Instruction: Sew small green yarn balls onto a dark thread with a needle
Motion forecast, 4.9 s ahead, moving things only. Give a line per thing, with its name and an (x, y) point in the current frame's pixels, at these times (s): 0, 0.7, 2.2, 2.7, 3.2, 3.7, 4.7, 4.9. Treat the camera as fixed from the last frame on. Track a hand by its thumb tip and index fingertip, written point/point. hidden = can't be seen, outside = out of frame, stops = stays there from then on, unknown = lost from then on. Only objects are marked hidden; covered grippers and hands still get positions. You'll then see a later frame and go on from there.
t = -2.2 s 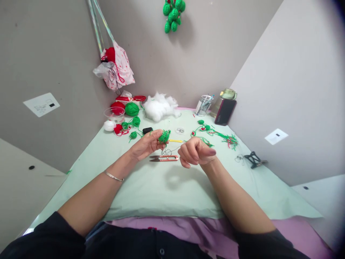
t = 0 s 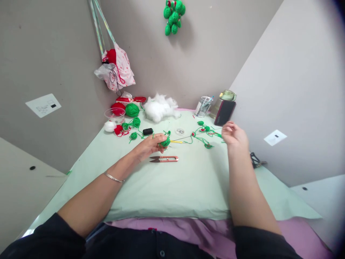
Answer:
small green yarn ball: (165, 142) (163, 140) (165, 136) (165, 137) (166, 139) (167, 140) (151, 135) (147, 133)
needle with dark thread: (197, 134) (172, 144) (171, 141) (171, 142) (172, 143) (173, 146) (185, 127) (200, 123)
left hand: (167, 138)/(165, 143) (165, 135)/(164, 140) (166, 139)/(169, 133) (166, 141)/(169, 133) (167, 143)/(169, 136) (169, 145)/(169, 138) (154, 138)/(154, 134) (151, 136)/(148, 133)
right hand: (226, 115)/(234, 123) (175, 141)/(173, 148) (176, 137)/(171, 137) (175, 139)/(171, 141) (174, 140)/(170, 141) (171, 142)/(173, 143) (219, 115)/(218, 117) (258, 116)/(259, 116)

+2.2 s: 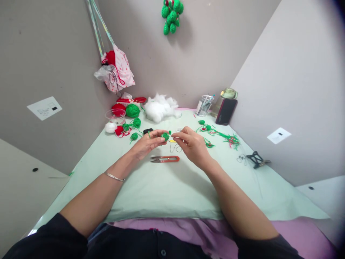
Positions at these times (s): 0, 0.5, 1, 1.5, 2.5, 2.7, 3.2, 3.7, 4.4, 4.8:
small green yarn ball: (165, 137) (165, 137) (166, 139) (167, 140) (152, 136) (147, 134) (162, 137) (161, 143) (165, 136) (161, 132)
needle with dark thread: (171, 141) (171, 142) (172, 143) (174, 146) (185, 127) (201, 122) (177, 147) (172, 146) (170, 146) (167, 145)
left hand: (166, 139)/(169, 133) (166, 141)/(169, 133) (168, 143)/(169, 136) (169, 145)/(170, 138) (155, 139)/(154, 135) (151, 136)/(148, 133) (169, 142)/(169, 135) (166, 136)/(169, 134) (167, 141)/(168, 132) (160, 132)/(163, 127)
right hand: (176, 137)/(171, 138) (176, 139)/(172, 141) (175, 140)/(170, 142) (172, 142)/(174, 143) (219, 114)/(219, 115) (260, 114)/(261, 114) (182, 128)/(184, 131) (174, 137)/(175, 141) (171, 143)/(171, 142) (169, 149)/(167, 149)

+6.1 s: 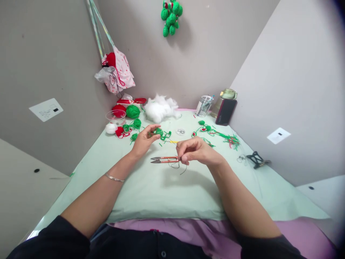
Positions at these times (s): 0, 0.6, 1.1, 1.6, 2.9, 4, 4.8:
small green yarn ball: (158, 132) (157, 128) (157, 128) (164, 133) (165, 137) (164, 142) (160, 134)
needle with dark thread: (178, 163) (170, 165) (172, 156) (171, 148) (167, 148) (190, 141) (173, 147)
left hand: (162, 136)/(161, 127) (156, 128)/(156, 124) (155, 127)/(156, 123) (162, 133)/(163, 129) (167, 137)/(163, 134) (165, 140)/(165, 137) (157, 130)/(164, 130)
right hand: (181, 161)/(179, 159) (172, 165)/(171, 164) (174, 150)/(173, 152) (170, 142)/(169, 144) (169, 140)/(172, 139) (204, 118)/(205, 118) (176, 135)/(175, 138)

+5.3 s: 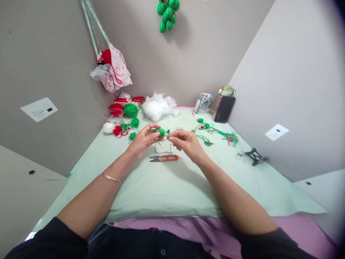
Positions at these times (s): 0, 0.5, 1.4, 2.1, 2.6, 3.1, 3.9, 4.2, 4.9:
small green yarn ball: (160, 133) (163, 135) (161, 133) (162, 134) (162, 133) (162, 134) (164, 139) (166, 143) (165, 141)
needle with dark thread: (169, 145) (170, 145) (167, 146) (168, 146) (168, 146) (168, 146) (167, 147) (179, 136) (191, 135)
left hand: (160, 133)/(160, 128) (162, 135)/(163, 131) (162, 134)/(161, 128) (162, 135)/(160, 130) (162, 135)/(159, 130) (163, 135)/(160, 131) (169, 143)/(166, 136) (170, 146)/(169, 142) (166, 140)/(170, 138)
right hand: (169, 138)/(168, 140) (167, 139)/(168, 138) (166, 141)/(165, 141) (166, 140)/(166, 142) (167, 140)/(164, 140) (167, 140)/(167, 142) (168, 138)/(170, 140) (188, 122)/(190, 125) (207, 114)/(207, 114)

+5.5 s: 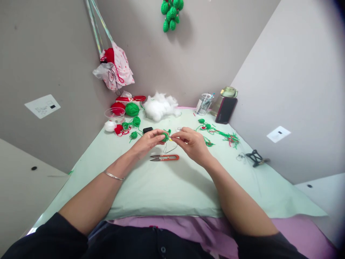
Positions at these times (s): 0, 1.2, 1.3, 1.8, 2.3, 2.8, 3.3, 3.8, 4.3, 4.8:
small green yarn ball: (165, 137) (167, 139) (167, 138) (166, 137) (165, 141) (150, 135) (155, 133) (167, 139) (162, 134) (161, 129)
needle with dark thread: (174, 145) (173, 146) (173, 146) (172, 145) (171, 148) (193, 127) (200, 147) (173, 144) (168, 142) (165, 145)
left hand: (166, 136)/(169, 135) (169, 142)/(170, 137) (169, 142)/(169, 137) (168, 142)/(167, 135) (170, 145)/(167, 142) (152, 139)/(149, 136) (162, 134)/(160, 129) (168, 145)/(170, 131) (166, 139)/(164, 130) (161, 130)/(160, 126)
right hand: (174, 138)/(171, 139) (171, 138)/(174, 140) (171, 137)/(174, 140) (175, 136)/(172, 137) (171, 140)/(169, 143) (249, 105)/(249, 110) (228, 109)/(229, 113) (172, 135)/(173, 138) (171, 136)/(172, 140) (168, 142)/(166, 144)

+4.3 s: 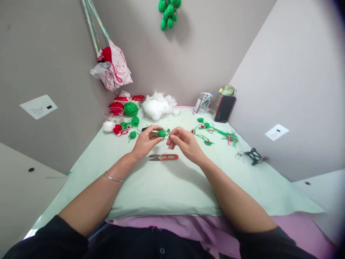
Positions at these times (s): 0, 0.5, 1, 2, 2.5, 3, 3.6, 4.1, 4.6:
small green yarn ball: (161, 134) (160, 129) (161, 131) (164, 134) (162, 133) (164, 136) (164, 141) (163, 139) (162, 135)
needle with dark thread: (167, 142) (164, 144) (165, 144) (166, 145) (163, 145) (165, 148) (186, 133) (189, 139) (165, 146)
left hand: (164, 138)/(163, 130) (160, 129)/(158, 125) (161, 132)/(158, 128) (166, 135)/(161, 134) (165, 135)/(161, 132) (168, 141)/(167, 135) (166, 145)/(168, 138) (165, 144)/(167, 136) (164, 140)/(164, 133)
right hand: (169, 135)/(171, 139) (167, 141)/(165, 143) (167, 140)/(165, 141) (170, 137)/(168, 140) (167, 140)/(170, 138) (168, 139)/(169, 140) (208, 110)/(208, 118) (210, 113)/(211, 114) (165, 140)/(170, 141)

